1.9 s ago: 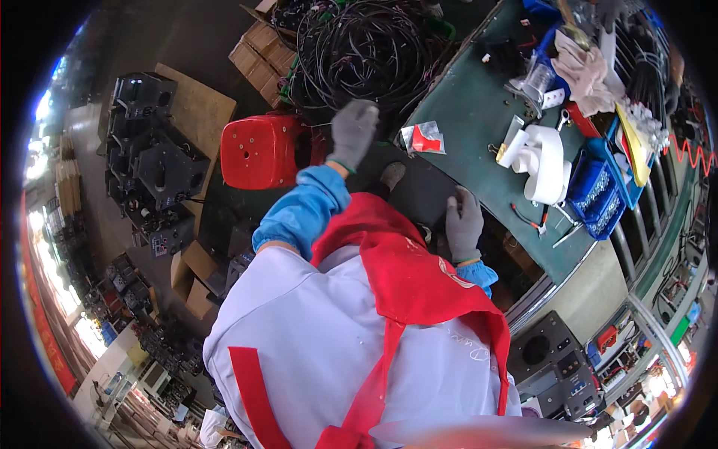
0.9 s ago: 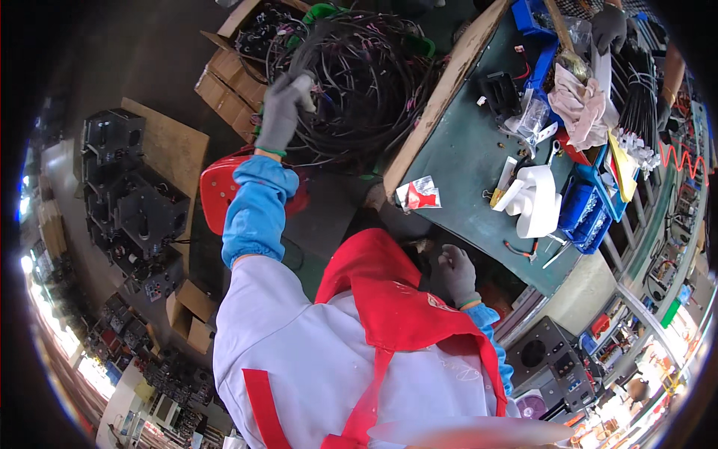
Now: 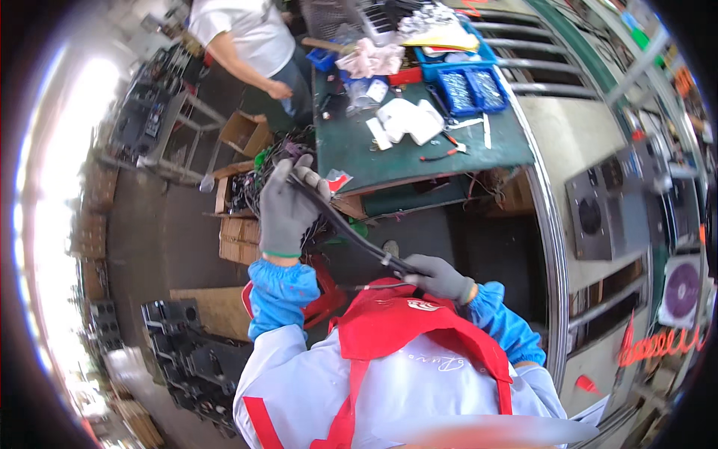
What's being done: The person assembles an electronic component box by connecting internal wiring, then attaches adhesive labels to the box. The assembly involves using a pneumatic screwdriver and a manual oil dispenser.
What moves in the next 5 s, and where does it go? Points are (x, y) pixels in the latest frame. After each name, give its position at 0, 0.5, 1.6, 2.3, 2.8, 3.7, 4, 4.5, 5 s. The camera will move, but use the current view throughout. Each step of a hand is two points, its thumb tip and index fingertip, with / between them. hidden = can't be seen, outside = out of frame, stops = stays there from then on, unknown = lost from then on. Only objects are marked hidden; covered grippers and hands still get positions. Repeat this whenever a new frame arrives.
black power cable with pink terminals: (342, 228) (517, 306) (593, 295) (577, 284) (551, 265) (555, 169) (570, 176) (569, 201) (580, 226)
pneumatic screwdriver: hidden hidden hidden hidden (581, 277) (574, 257) (547, 251) (556, 254) (568, 255)
left hand: (283, 159)/(303, 162) (557, 251)/(557, 259) (593, 309)/(586, 309) (582, 299)/(577, 299) (563, 280)/(568, 282) (575, 154)/(578, 165) (602, 157)/(600, 166) (601, 181)/(597, 190) (583, 237)/(574, 244)
right hand: (407, 282)/(400, 273) (508, 333)/(512, 322) (615, 178)/(614, 174) (664, 361)/(657, 355) (596, 279)/(582, 256) (583, 259)/(570, 247) (550, 251)/(545, 245) (558, 246)/(566, 254) (569, 248)/(577, 256)

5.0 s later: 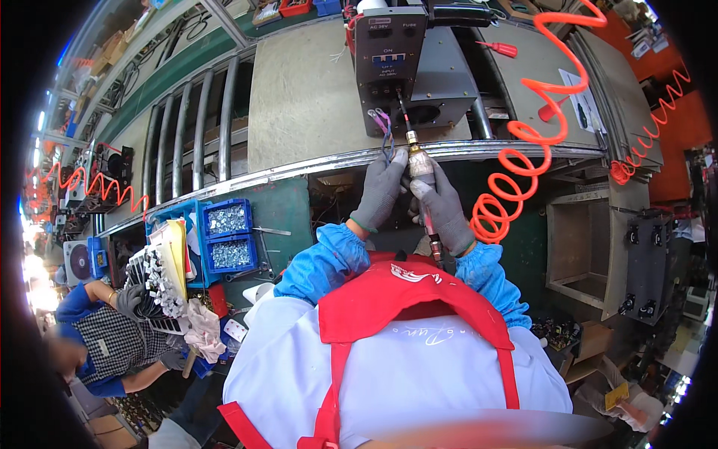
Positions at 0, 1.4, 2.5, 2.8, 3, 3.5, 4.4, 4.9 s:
black power cable with pink terminals: (388, 152) (397, 139) (397, 137) (390, 150) (386, 142) (382, 139) (371, 150) (359, 141)
left hand: (402, 152)/(408, 161) (410, 147)/(418, 158) (408, 145)/(412, 161) (401, 157)/(410, 171) (399, 152)/(407, 167) (396, 143)/(405, 153) (389, 155)/(392, 169) (351, 137)/(387, 151)
right hand: (416, 185)/(424, 159) (428, 174)/(420, 163) (434, 162)/(410, 162) (430, 171)/(406, 184) (427, 164)/(403, 179) (427, 176)/(418, 167) (402, 178)/(407, 157) (427, 162)/(405, 169)

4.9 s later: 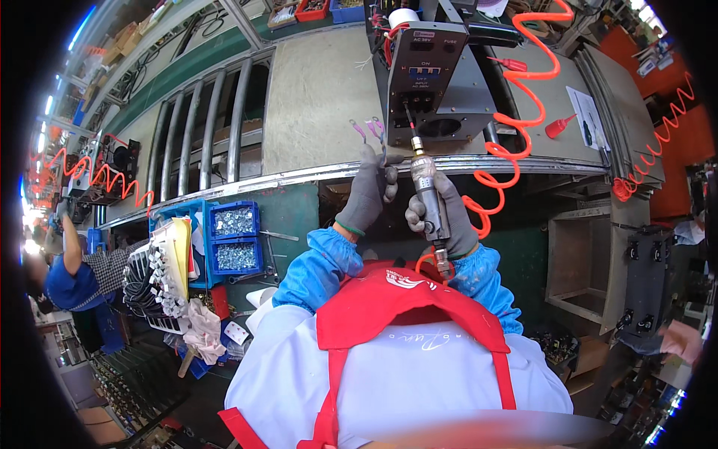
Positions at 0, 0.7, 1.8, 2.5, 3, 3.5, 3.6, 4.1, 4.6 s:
black power cable with pink terminals: (376, 149) (390, 132) (397, 125) (410, 121) (405, 166) (387, 171) (425, 161) stops
pneumatic screwdriver: (427, 191) (453, 212) (461, 209) (452, 189) (448, 188) (447, 190) (448, 191) (442, 190) (442, 188)
left hand: (367, 145)/(401, 161) (387, 135)/(405, 139) (413, 125)/(417, 125) (422, 118)/(424, 121) (382, 131)/(384, 132) (370, 163)/(367, 170) (414, 216)/(419, 204) (439, 233)/(430, 220) (438, 229)/(433, 215)
right hand: (441, 173)/(418, 180) (455, 210)/(443, 190) (460, 211)/(451, 192) (453, 186)/(442, 176) (449, 184)/(439, 176) (452, 185)/(437, 185) (452, 186)/(437, 189) (447, 185)/(435, 188) (438, 182)/(431, 180)

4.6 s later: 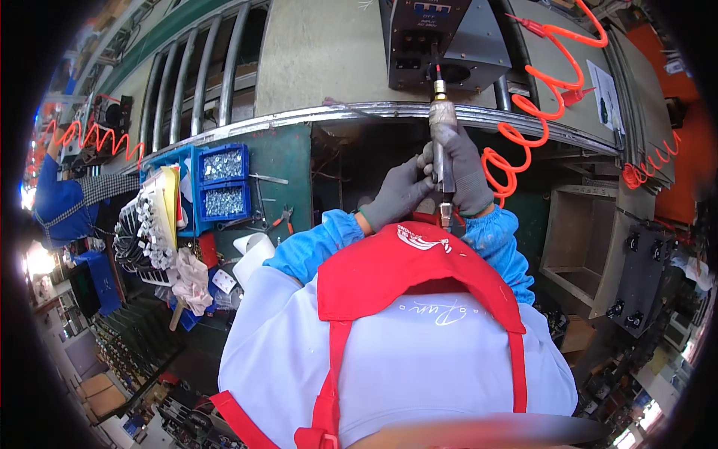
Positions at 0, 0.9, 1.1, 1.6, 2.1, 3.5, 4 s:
pneumatic screwdriver: (443, 137) (449, 170) (446, 195) (448, 204) (434, 186) (439, 176) (428, 191)
left hand: (436, 181)/(432, 166) (400, 144)/(398, 137) (399, 117)/(388, 114) (397, 114)/(388, 115) (383, 108)/(379, 115) (340, 112)/(337, 108) (358, 118)/(365, 116)
right hand: (439, 129)/(432, 128) (441, 167)/(438, 156) (438, 194)/(439, 179) (440, 208)/(442, 190) (429, 201)/(428, 169) (439, 180)/(427, 167) (429, 207)/(420, 176)

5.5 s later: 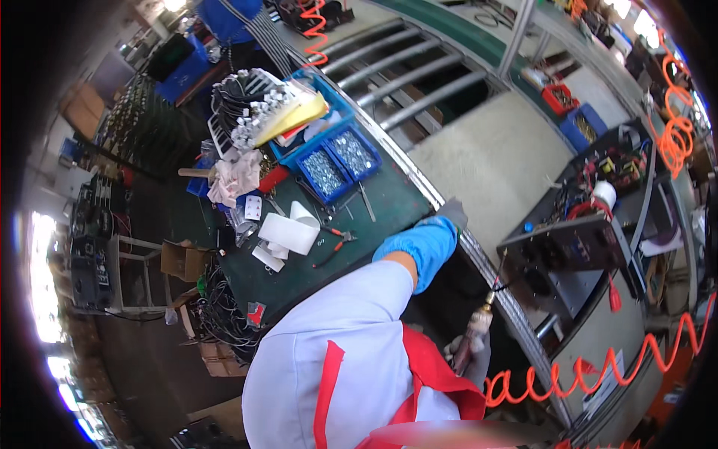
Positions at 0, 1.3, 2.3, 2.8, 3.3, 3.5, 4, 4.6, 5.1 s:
black power cable with pink terminals: (496, 290) (481, 271) (485, 267) (505, 274) (513, 264) (519, 262) (516, 264) (495, 275) (495, 275)
pneumatic screwdriver: (475, 333) (476, 331) (480, 335) (488, 320) (490, 317) (491, 313) (482, 312) (392, 404) (358, 405)
small brass screw: (504, 255) (519, 251) (529, 259) (544, 256) hidden hidden hidden hidden hidden
left hand: (463, 213)/(457, 209) (503, 243)/(505, 248) (511, 247)/(518, 244) (529, 252)/(530, 256) (532, 249)/(531, 254) (533, 248)/(532, 252) (527, 258)/(525, 258) (394, 289)/(391, 291) (371, 312)/(370, 311)
right hand: (478, 341)/(474, 321) (476, 336)/(482, 311) (480, 338)/(482, 316) (487, 321)/(494, 304) (499, 315)/(491, 304) (498, 311)/(489, 302) (480, 303)/(491, 296) (394, 405)/(389, 397) (358, 407)/(352, 405)

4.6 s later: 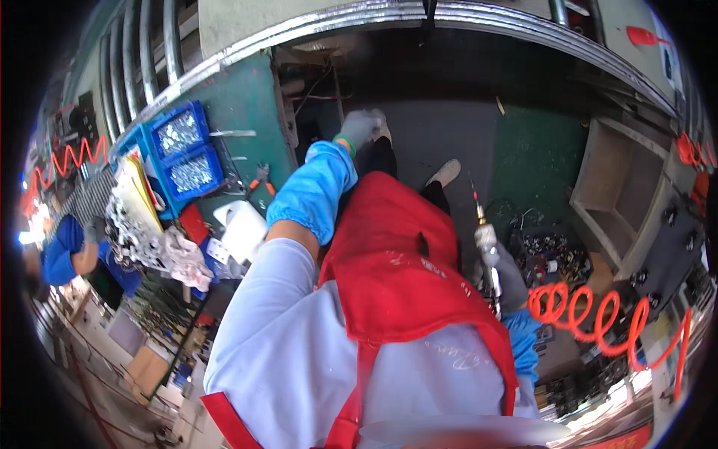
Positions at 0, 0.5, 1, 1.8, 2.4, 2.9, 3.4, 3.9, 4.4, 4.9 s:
black power cable with pink terminals: (430, 13) (430, 13) (430, 13) (430, 13) (430, 13) (430, 13) (430, 13) (430, 0) outside outside
pneumatic screwdriver: (488, 251) (472, 249) (468, 247) (454, 221) (439, 162) (481, 115) (498, 70) (523, 68) (585, 82) (531, 75)
small brass screw: hidden hidden hidden (418, 164) (357, 113) (373, 56) (404, 3) outside hidden outside
left hand: (378, 121)/(378, 126) (397, 149)/(397, 149) (397, 113)/(391, 110) (412, 160)/(415, 166) (344, 109)/(357, 110) (359, 47)/(370, 48) outside outside outside outside
right hand: (490, 255)/(480, 242) (473, 254)/(466, 254) (471, 258)/(466, 248) (455, 230)/(448, 211) (436, 191)/(442, 141) (497, 157)/(477, 98) (529, 111)/(499, 77) (535, 113)/(496, 46) (595, 126)/(558, 49) (535, 112)/(506, 42)

